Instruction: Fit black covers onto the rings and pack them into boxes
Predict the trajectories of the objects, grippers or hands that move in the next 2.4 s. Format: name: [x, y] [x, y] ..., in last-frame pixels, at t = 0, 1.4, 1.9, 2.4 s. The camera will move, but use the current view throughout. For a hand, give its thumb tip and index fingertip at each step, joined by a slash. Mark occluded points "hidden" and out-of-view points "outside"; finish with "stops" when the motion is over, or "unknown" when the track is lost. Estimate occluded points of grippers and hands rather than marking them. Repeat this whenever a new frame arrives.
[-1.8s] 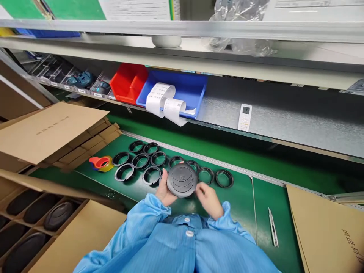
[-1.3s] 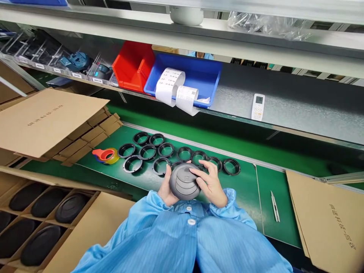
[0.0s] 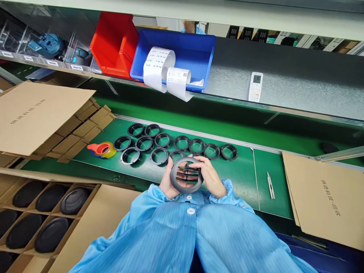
round black vent cover: [187, 175] [227, 149] [229, 150] [190, 175]
black plastic ring: [229, 152] [228, 150] [230, 150] [188, 178]
left hand: [172, 157]/[192, 157] [184, 163]/[187, 165] [184, 167]/[188, 171] [182, 182]/[180, 172]
right hand: [202, 168]/[190, 167] [222, 157]/[229, 141] [223, 154]/[227, 144] [184, 185]/[176, 165]

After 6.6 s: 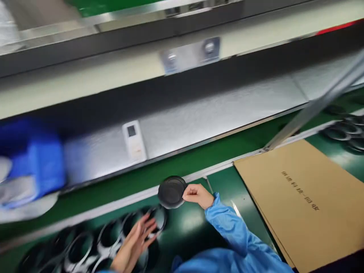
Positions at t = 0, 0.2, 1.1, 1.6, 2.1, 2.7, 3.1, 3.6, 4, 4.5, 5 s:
round black vent cover: [172, 192] [142, 246] outside outside outside outside outside outside outside outside outside
left hand: [142, 213]/[152, 206] [122, 243]/[137, 222] outside outside outside unknown
right hand: [182, 201]/[184, 199] [158, 246]/[158, 235] outside outside outside outside outside outside outside outside outside

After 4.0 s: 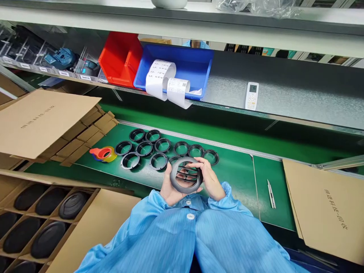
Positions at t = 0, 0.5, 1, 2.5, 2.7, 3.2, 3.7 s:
round black vent cover: [186, 175] [192, 174] [195, 172] [188, 185] [153, 211] outside outside
black plastic ring: [210, 158] [210, 158] [210, 158] [190, 181] [162, 200] hidden hidden
left hand: [170, 163]/[193, 167] [178, 162]/[198, 166] [191, 160]/[201, 165] [184, 190]/[177, 183] [146, 211]/[140, 204] outside outside
right hand: [204, 166]/[189, 166] [211, 164]/[195, 165] [191, 191]/[193, 160] unknown

